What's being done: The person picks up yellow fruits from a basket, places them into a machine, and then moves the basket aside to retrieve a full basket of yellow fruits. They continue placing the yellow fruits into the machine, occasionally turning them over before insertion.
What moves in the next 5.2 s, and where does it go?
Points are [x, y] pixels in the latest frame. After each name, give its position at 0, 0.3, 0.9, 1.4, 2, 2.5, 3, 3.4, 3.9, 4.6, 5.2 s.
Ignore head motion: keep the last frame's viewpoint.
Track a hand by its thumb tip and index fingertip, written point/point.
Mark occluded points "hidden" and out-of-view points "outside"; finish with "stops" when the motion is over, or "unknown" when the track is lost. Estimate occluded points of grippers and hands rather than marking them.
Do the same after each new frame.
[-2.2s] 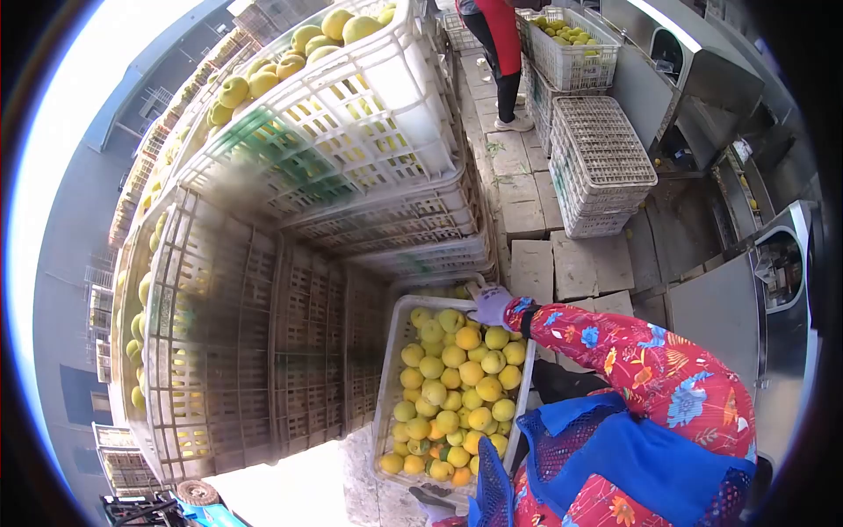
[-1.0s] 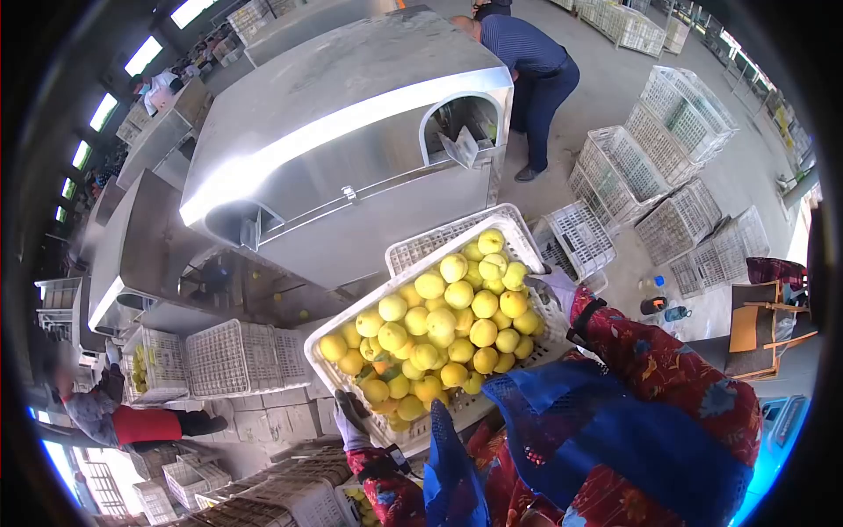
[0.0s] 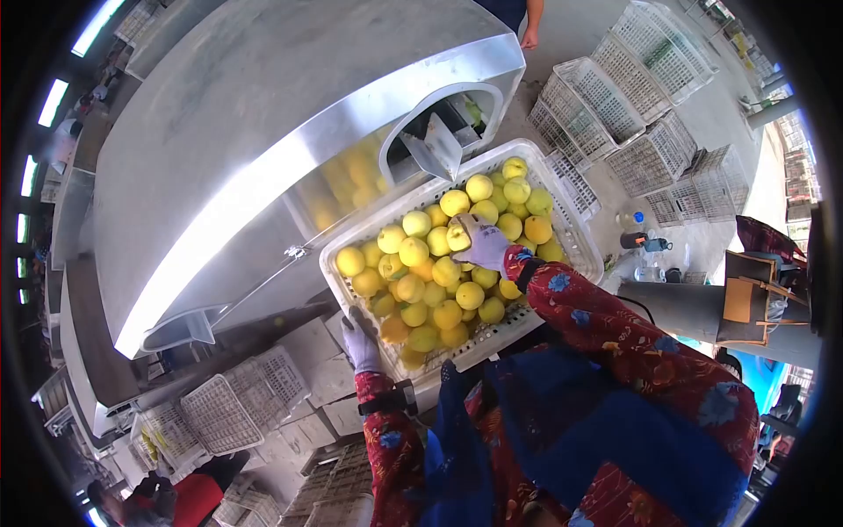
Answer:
yellow peach: [460, 236] [465, 274] [447, 157] [432, 126] hidden hidden hidden hidden hidden hidden hidden
yellow peach: [454, 203] [454, 203] hidden hidden [451, 201] [460, 226] [445, 160] hidden hidden hidden hidden
yellow peach: [414, 252] [414, 252] [414, 252] [414, 252] [422, 249] [418, 252] [408, 232] [414, 207] [449, 162] [435, 128] hidden
left hand: [354, 310]/[355, 314] [453, 307]/[434, 278] [444, 196]/[414, 172] [415, 244]/[391, 228] [432, 255]/[408, 234] [392, 254]/[421, 228] [387, 239]/[398, 212] [387, 210]/[398, 189] [444, 176]/[429, 157] [408, 232]/[391, 220] [406, 241]/[385, 216]
right hand: [454, 258]/[455, 220] [455, 305]/[461, 244] [443, 185]/[462, 144] [416, 145]/[442, 115] [455, 214]/[459, 184] [470, 248]/[473, 196] [443, 179]/[460, 134] [442, 150]/[455, 118] [442, 180]/[458, 128] [412, 144]/[439, 105] [468, 197]/[478, 167]

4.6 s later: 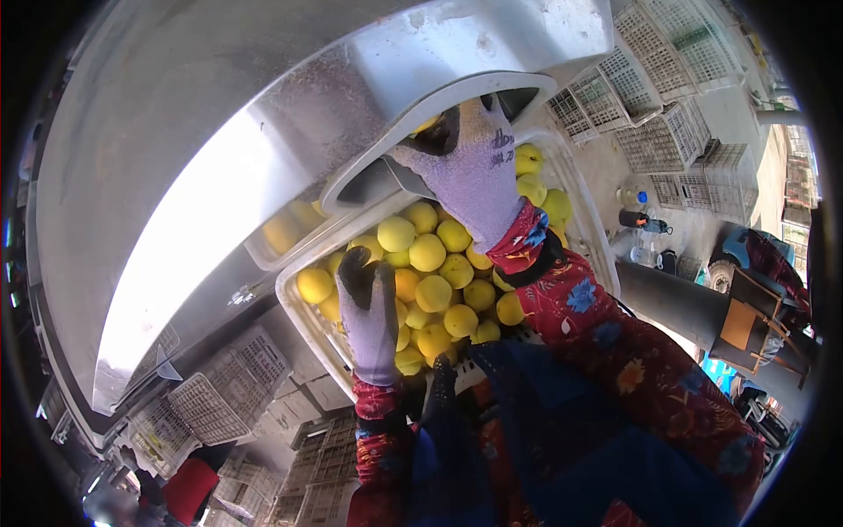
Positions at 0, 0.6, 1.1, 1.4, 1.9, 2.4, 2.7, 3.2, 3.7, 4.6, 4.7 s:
yellow peach: hidden [476, 188] [460, 286] [463, 281] [450, 217] hidden hidden hidden hidden hidden hidden
yellow peach: [365, 250] [371, 256] [393, 301] [390, 316] [378, 286] [390, 267] [422, 246] [428, 157] hidden hidden hidden
yellow-green peach: hidden hidden [451, 205] [451, 205] [451, 205] [451, 205] [451, 205] [451, 205] [451, 205] [457, 248] [453, 235]
yellow-green peach: [395, 233] [395, 233] [395, 233] [395, 233] [395, 233] [395, 233] [395, 233] [395, 233] [395, 233] [391, 265] [388, 258]
left hand: [384, 270]/[361, 249] [383, 266]/[354, 234] [369, 328]/[388, 261] [381, 358]/[379, 261] [371, 321]/[350, 249] [385, 311]/[359, 235] [437, 289]/[377, 220] [384, 258]/[356, 224] [402, 259]/[371, 240] [376, 282]/[411, 234] [380, 280]/[392, 229]
right hand: [387, 158]/[436, 89] [467, 207]/[483, 163] [499, 317]/[471, 235] [457, 321]/[472, 238] [449, 255]/[473, 182] [428, 175]/[455, 111] [439, 293]/[455, 211] [417, 182]/[445, 125] [435, 147]/[471, 110] [464, 286]/[486, 207] [457, 274]/[482, 196]

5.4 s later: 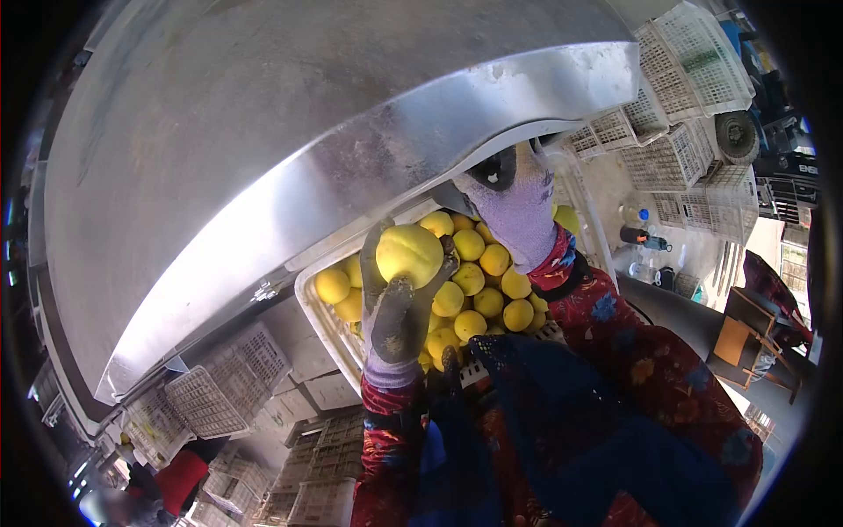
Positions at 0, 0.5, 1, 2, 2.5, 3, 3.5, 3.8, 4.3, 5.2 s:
yellow-green peach: [408, 256] [475, 199] hidden hidden hidden hidden hidden hidden hidden hidden
yellow peach: [443, 260] [443, 260] [443, 260] [474, 285] [464, 177] hidden hidden hidden hidden hidden
yellow peach: [447, 299] [447, 297] [447, 295] [417, 305] [413, 275] [416, 268] [464, 182] hidden hidden hidden
left hand: [398, 282]/[395, 223] [438, 251]/[439, 217] [454, 293]/[428, 267] [386, 332]/[408, 268] [419, 308]/[382, 252] [430, 300]/[382, 242] [435, 289]/[390, 234] [428, 302]/[406, 271] [425, 301]/[398, 272] [456, 327]/[392, 255]
right hand: [449, 175]/[483, 123] [464, 234]/[496, 167] [453, 167]/[488, 120] [473, 322]/[489, 252] [440, 196]/[481, 143] [455, 181]/[499, 128] [455, 209]/[489, 160] [477, 167]/[499, 131] [470, 275]/[468, 230] [443, 178]/[466, 129]

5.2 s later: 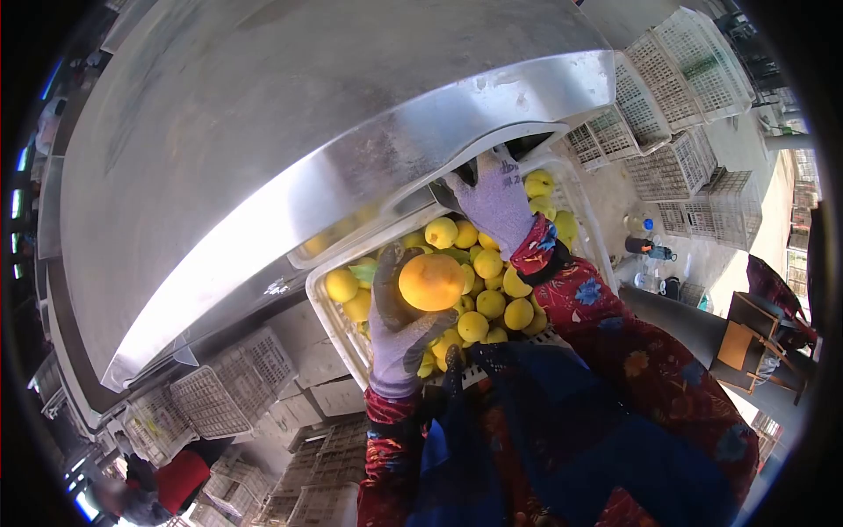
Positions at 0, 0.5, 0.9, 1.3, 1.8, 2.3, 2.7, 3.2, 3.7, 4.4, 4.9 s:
orange-yellow peach: [432, 282] [461, 271] [474, 206] hidden hidden hidden hidden hidden hidden hidden hidden
yellow peach: hidden hidden hidden [465, 230] [467, 233] [475, 252] [487, 250] hidden hidden hidden hidden
yellow-green peach: hidden hidden hidden [394, 278] [410, 280] [426, 281] [444, 284] [431, 257] [457, 169] hidden hidden
orange-yellow peach: hidden hidden hidden hidden hidden hidden hidden hidden [488, 262] [482, 274] [475, 282]
left hand: [455, 315]/[398, 249] [471, 312]/[427, 247] [418, 274]/[396, 234] [392, 303]/[371, 276] [427, 281]/[403, 254] [440, 295]/[421, 259] [463, 309]/[431, 254] [457, 284]/[406, 227] [443, 282]/[408, 246] [426, 311]/[417, 293] [396, 325]/[410, 274]
right hand: [446, 182]/[466, 137] [474, 312]/[483, 230] [459, 242]/[497, 180] [439, 179]/[470, 131] [467, 247]/[478, 222] [492, 260]/[475, 234] [481, 287]/[504, 218] [446, 182]/[483, 125] [445, 184]/[471, 139] [489, 294]/[478, 255] [480, 318]/[483, 249]

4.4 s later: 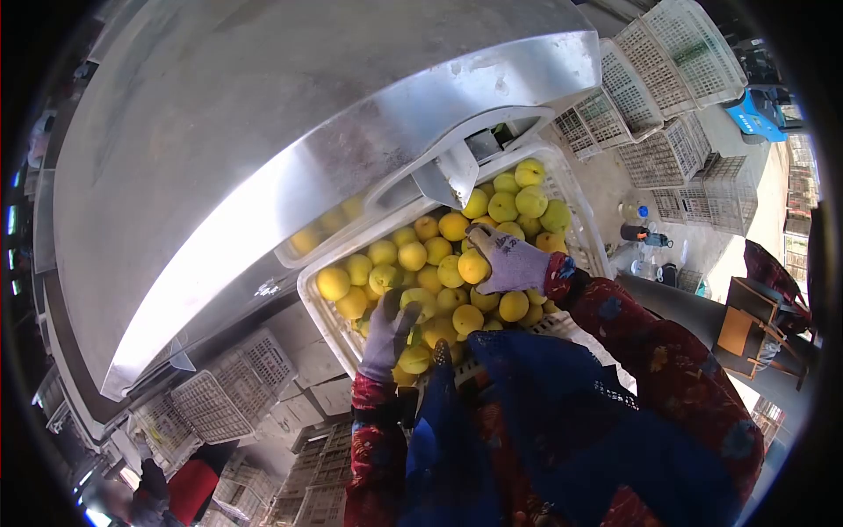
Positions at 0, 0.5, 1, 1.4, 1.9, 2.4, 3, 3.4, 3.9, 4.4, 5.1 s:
orange-yellow peach: [474, 266] [465, 274] [448, 162] hidden hidden hidden hidden hidden hidden hidden hidden
yellow-green peach: [418, 304] [413, 298] [401, 270] [426, 238] hidden hidden hidden hidden hidden hidden hidden
yellow peach: hidden hidden hidden hidden hidden [506, 243] [466, 253] hidden hidden hidden hidden
yellow peach: hidden hidden hidden hidden hidden [453, 318] [430, 286] [409, 256] [460, 216] [456, 146] hidden
left hand: [418, 306]/[409, 288] [385, 322]/[399, 269] [374, 289]/[383, 244] [396, 242]/[418, 222] [462, 327]/[446, 291] [457, 332]/[452, 298] [454, 275]/[436, 236] [389, 276]/[395, 222] [415, 238]/[416, 205] [442, 278]/[432, 261] [450, 277]/[431, 246]
right hand: [482, 287]/[469, 247] [471, 311]/[472, 241] [428, 182]/[457, 131] [442, 277]/[447, 206] [423, 165]/[458, 114] [512, 256]/[497, 224] [466, 284]/[487, 212] [432, 169]/[458, 120] [452, 253]/[483, 187] [411, 163]/[450, 113] [490, 291]/[479, 240]

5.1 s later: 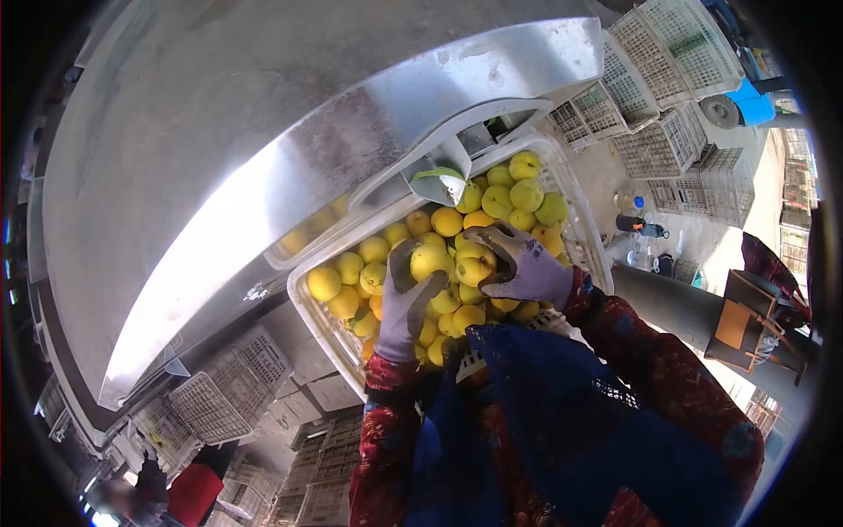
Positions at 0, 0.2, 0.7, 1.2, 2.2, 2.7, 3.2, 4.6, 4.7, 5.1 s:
yellow peach: [431, 263] [413, 266] [396, 252] [448, 221] hidden hidden hidden hidden hidden hidden
yellow peach: hidden hidden hidden hidden [510, 289] [498, 275] [431, 149] hidden hidden hidden
yellow peach: hidden hidden hidden hidden hidden [440, 281] [408, 261] hidden hidden hidden
yellow peach: hidden hidden hidden hidden hidden [463, 332] [421, 324] [443, 178] [432, 158] hidden
left hand: [443, 276]/[422, 244] [426, 286]/[398, 238] [420, 289]/[371, 216] [481, 251]/[423, 201] [495, 316]/[483, 282] [463, 298]/[420, 252] [387, 285]/[404, 245] [407, 246]/[413, 213] [410, 265]/[410, 241] [467, 309]/[459, 276]
right hand: [485, 290]/[472, 237] [476, 295]/[484, 225] [424, 152]/[453, 107] [449, 255]/[470, 187] [517, 304]/[509, 267] [509, 311]/[502, 239] [408, 164]/[442, 117] [438, 215]/[471, 148] [426, 185]/[457, 131] [487, 213]/[494, 186]

